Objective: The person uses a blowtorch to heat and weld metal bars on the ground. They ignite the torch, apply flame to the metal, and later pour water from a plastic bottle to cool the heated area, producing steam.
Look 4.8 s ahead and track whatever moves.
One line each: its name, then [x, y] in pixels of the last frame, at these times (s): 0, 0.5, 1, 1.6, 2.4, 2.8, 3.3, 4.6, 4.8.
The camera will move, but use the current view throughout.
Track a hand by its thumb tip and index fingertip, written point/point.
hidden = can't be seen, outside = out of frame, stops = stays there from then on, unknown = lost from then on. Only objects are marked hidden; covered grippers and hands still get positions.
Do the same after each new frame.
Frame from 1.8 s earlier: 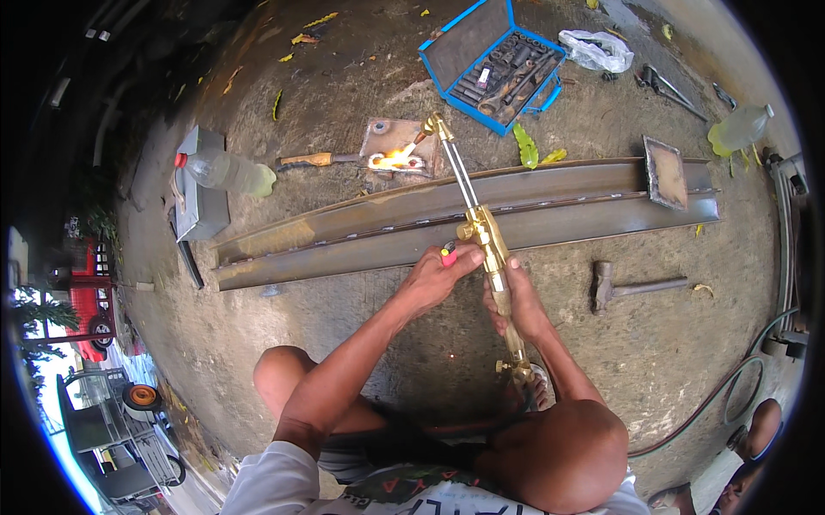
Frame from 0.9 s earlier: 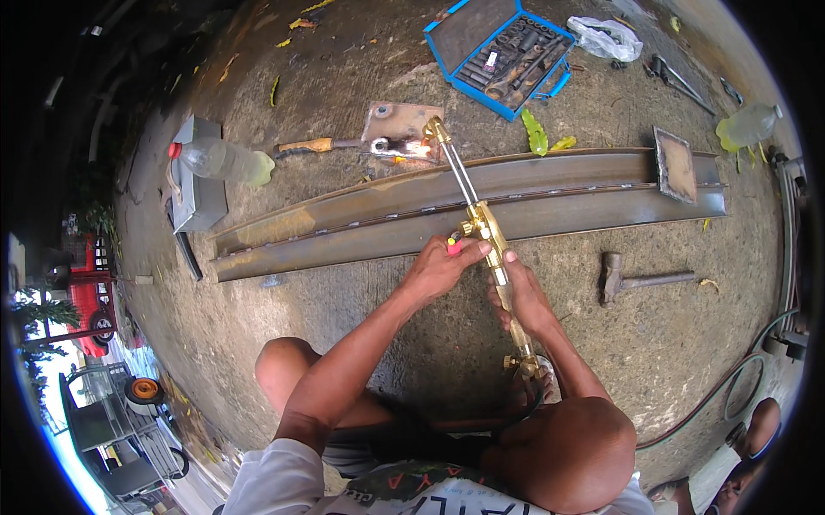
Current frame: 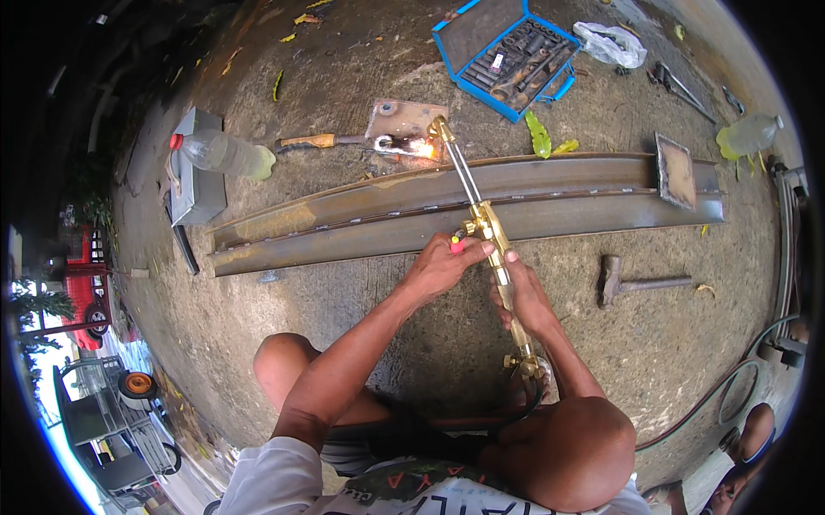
brass cutting torch: [490, 234] [491, 234] [490, 235] [488, 233] [491, 231] [504, 205] [487, 195] stops
pink lighter: [458, 243] [456, 244] [455, 244] [452, 243] [452, 242] [456, 231] [453, 222] stops
left hand: [490, 247]/[485, 253] [491, 249]/[484, 255] [489, 248]/[484, 253] [486, 245]/[483, 252] [487, 244]/[485, 243] [487, 223]/[491, 228] [483, 212]/[490, 227] stops
right hand: [513, 247]/[494, 284] [512, 248]/[495, 285] [511, 248]/[494, 284] [507, 245]/[491, 282] [512, 244]/[489, 278] [529, 215]/[495, 248] [509, 201]/[485, 236] stops

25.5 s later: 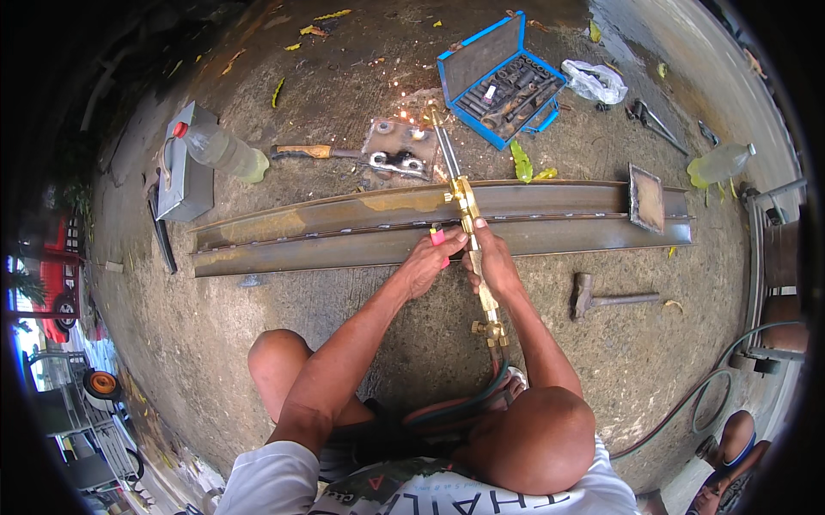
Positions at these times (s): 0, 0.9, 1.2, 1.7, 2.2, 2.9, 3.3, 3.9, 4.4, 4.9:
brass cutting torch: [469, 215] [467, 213] [467, 212] [467, 212] [468, 214] [469, 214] [485, 210] [545, 170] [568, 148] [446, 171]
pink lighter: [437, 237] [435, 236] [436, 235] [437, 235] [438, 236] [438, 236] [441, 262] [481, 433] outside outside
left hand: [466, 234]/[475, 234] [465, 233]/[474, 228] [465, 233]/[472, 226] [465, 233]/[473, 229] [464, 233]/[472, 232] [465, 234]/[474, 230] [463, 251]/[463, 243] [493, 394]/[522, 353] [524, 508]/[543, 440] outside
right hand: [480, 218]/[464, 249] [478, 214]/[461, 244] [477, 214]/[460, 243] [478, 215]/[459, 240] [479, 216]/[460, 243] [481, 215]/[458, 242] [520, 220]/[476, 245] [584, 180]/[530, 211] [615, 162]/[562, 220] [594, 108]/[445, 260]

